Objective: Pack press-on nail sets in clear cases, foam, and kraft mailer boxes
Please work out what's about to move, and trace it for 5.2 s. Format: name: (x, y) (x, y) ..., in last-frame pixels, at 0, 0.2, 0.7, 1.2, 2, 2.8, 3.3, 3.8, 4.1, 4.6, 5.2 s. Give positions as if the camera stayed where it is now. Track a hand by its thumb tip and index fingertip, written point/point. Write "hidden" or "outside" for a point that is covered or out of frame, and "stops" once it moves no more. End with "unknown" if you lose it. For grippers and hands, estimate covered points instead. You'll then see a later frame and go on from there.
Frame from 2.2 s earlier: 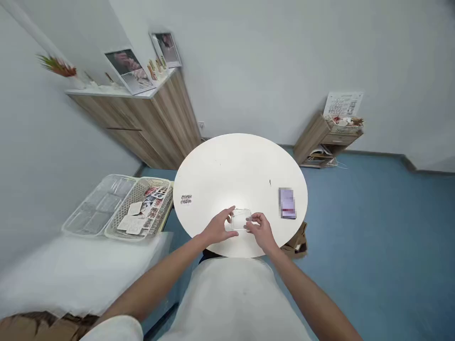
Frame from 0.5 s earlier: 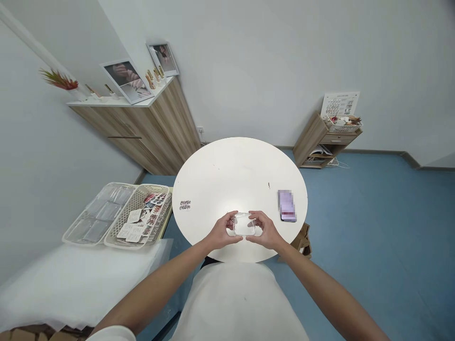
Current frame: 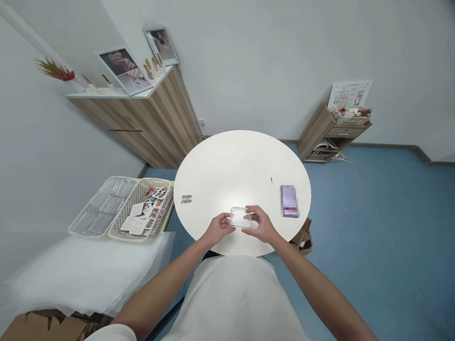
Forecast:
card of purple press-on nails: (186, 199) (186, 199) (186, 199) (186, 199) (186, 199) (186, 199) (186, 199) (186, 201) (187, 200) (187, 203) (216, 219)
left hand: (236, 228)/(235, 216) (236, 231)/(234, 224) (235, 236)/(234, 230) (235, 228)/(231, 222) (233, 232)/(229, 223) (232, 227)/(228, 218) (187, 216)/(186, 207) (185, 208)/(185, 195) (185, 208)/(186, 196) (185, 210)/(187, 197) (211, 227)/(216, 212)
right hand: (244, 232)/(247, 214) (245, 219)/(245, 213) (254, 208)/(246, 214) (245, 224)/(248, 213) (240, 237)/(244, 224) (240, 230)/(246, 217) (202, 221)/(204, 207) (192, 207)/(195, 194) (193, 208)/(194, 195) (193, 210)/(196, 197) (223, 230)/(224, 212)

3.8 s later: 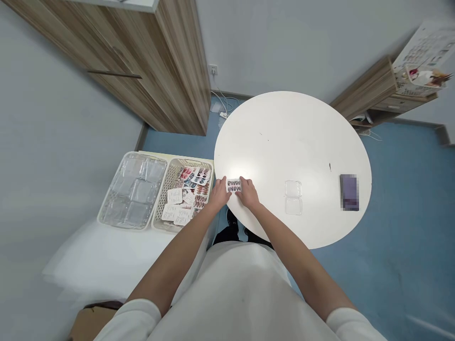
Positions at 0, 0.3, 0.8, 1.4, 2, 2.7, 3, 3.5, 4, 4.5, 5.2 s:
clear plastic case: (294, 203) (294, 203) (294, 203) (294, 203) (294, 203) (294, 203) (294, 203) (291, 202) (299, 214) (301, 242) (309, 257)
card of purple press-on nails: (234, 186) (234, 185) (237, 189) (278, 211) (294, 205) (292, 204) (293, 204) (290, 206) (298, 218) (301, 246) (308, 261)
left hand: (230, 193)/(226, 177) (230, 193)/(228, 179) (232, 196)/(232, 181) (270, 218)/(274, 201) (285, 214)/(287, 198) (284, 212)/(286, 196) (284, 214)/(285, 194) (286, 208)/(278, 204) (291, 213)/(285, 210) (293, 244)/(285, 234) (296, 254)/(293, 240)
right hand: (238, 192)/(239, 177) (238, 193)/(238, 178) (241, 196)/(243, 181) (282, 221)/(284, 203) (296, 214)/(295, 199) (293, 213)/(292, 198) (294, 214)/(294, 197) (296, 216)/(292, 200) (303, 225)/(303, 208) (322, 237)/(310, 222) (337, 250)/(316, 232)

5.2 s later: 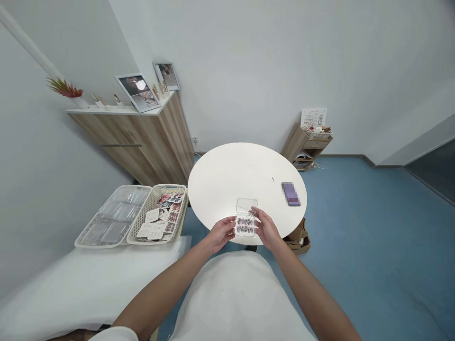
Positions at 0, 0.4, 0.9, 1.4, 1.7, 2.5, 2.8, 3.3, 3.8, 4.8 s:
clear plastic case: (245, 223) (245, 223) (251, 214) (254, 210) (249, 213) (204, 201) (199, 197) stops
card of purple press-on nails: (245, 225) (245, 223) (251, 213) (255, 210) (250, 213) (204, 201) (199, 196) stops
left hand: (236, 222)/(238, 219) (236, 221)/(238, 218) (241, 211)/(244, 210) (251, 216)/(248, 215) (247, 219)/(244, 220) (201, 207)/(198, 206) (196, 203)/(194, 200) (196, 204)/(194, 202) (199, 207)/(191, 205) (180, 269)/(170, 265)
right hand: (260, 211)/(251, 208) (257, 217)/(253, 210) (260, 215)/(254, 212) (263, 211)/(258, 207) (256, 213)/(251, 210) (209, 205)/(211, 201) (204, 203)/(208, 199) (203, 205)/(209, 199) (202, 209)/(210, 197) (199, 249)/(191, 240)

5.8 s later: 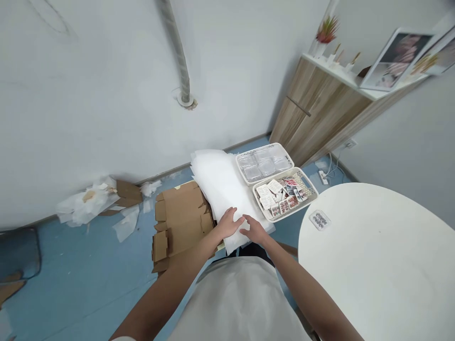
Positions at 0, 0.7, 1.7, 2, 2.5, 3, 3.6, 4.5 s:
white foam sheet: (226, 196) (223, 194) (226, 199) (229, 205) (271, 231) (335, 285) (337, 285) (333, 276)
left hand: (244, 218)/(237, 210) (234, 206)/(237, 208) (229, 210)/(227, 204) (227, 215)/(224, 208) (259, 230)/(250, 218) (329, 275)/(327, 254) (329, 293)/(332, 275) (325, 300)/(333, 288)
right hand: (241, 232)/(242, 216) (234, 227)/(229, 209) (238, 215)/(229, 203) (235, 220)/(229, 208) (307, 246)/(308, 231) outside/(413, 327) outside/(385, 340) outside/(362, 326)

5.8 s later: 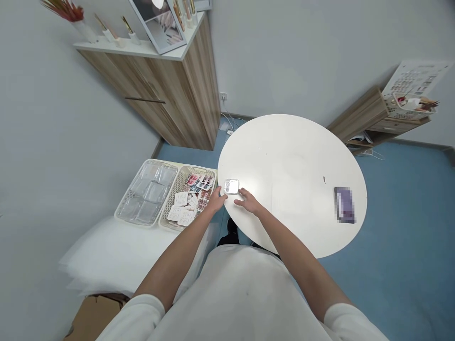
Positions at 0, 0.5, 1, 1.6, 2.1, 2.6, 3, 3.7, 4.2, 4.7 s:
clear plastic case: (231, 187) (244, 188) (296, 209) (303, 217) (302, 221) (302, 221) (302, 221) (302, 222) (295, 240) (297, 231)
card of purple press-on nails: (230, 187) (244, 190) (298, 209) (306, 219) (305, 223) (305, 223) (305, 223) (305, 223) hidden hidden
white foam sheet: (274, 208) (274, 208) (274, 208) (274, 208) (279, 201) (281, 202) (277, 201) (278, 200) (275, 209) (274, 203)
left hand: (226, 195)/(224, 185) (237, 198)/(236, 188) (283, 219)/(286, 207) (289, 228)/(287, 216) (283, 244)/(282, 226) (276, 226)/(279, 225) (276, 218)/(273, 221) (285, 231)/(292, 224) (283, 242)/(285, 232) (285, 228)/(283, 228)
right hand: (234, 200)/(238, 189) (245, 203)/(247, 191) (300, 225)/(295, 210) (304, 234)/(298, 219) (299, 232)/(296, 233) (305, 248)/(306, 228) (308, 223)/(306, 223) (301, 230)/(297, 224) (293, 242)/(290, 234) (295, 227)/(292, 225)

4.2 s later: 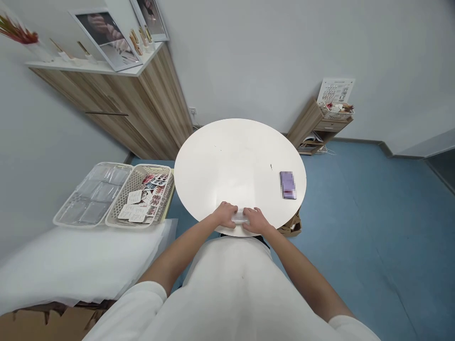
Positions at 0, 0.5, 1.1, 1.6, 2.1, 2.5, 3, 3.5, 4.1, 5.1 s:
clear plastic case: (240, 217) (239, 209) (236, 202) (238, 199) (237, 214) (233, 211) (233, 205) (236, 207) (240, 209) (230, 211)
white foam sheet: (238, 204) (236, 197) (234, 201) (234, 201) (235, 205) (231, 203) (230, 203) (231, 201) (235, 204) (227, 207)
left hand: (234, 225)/(237, 216) (235, 211)/(235, 212) (228, 200)/(230, 201) (234, 208)/(237, 197) (233, 225)/(234, 214) (226, 211)/(227, 208) (215, 206)/(214, 208) (233, 219)/(239, 208) (240, 226)/(247, 212) (226, 223)/(215, 212)
right hand: (244, 224)/(242, 217) (244, 209)/(243, 209) (244, 198)/(240, 199) (242, 201)/(240, 196) (241, 226)/(239, 216) (240, 213)/(241, 211) (249, 202)/(248, 198) (245, 206)/(249, 200) (252, 207)/(253, 210) (242, 213)/(241, 201)

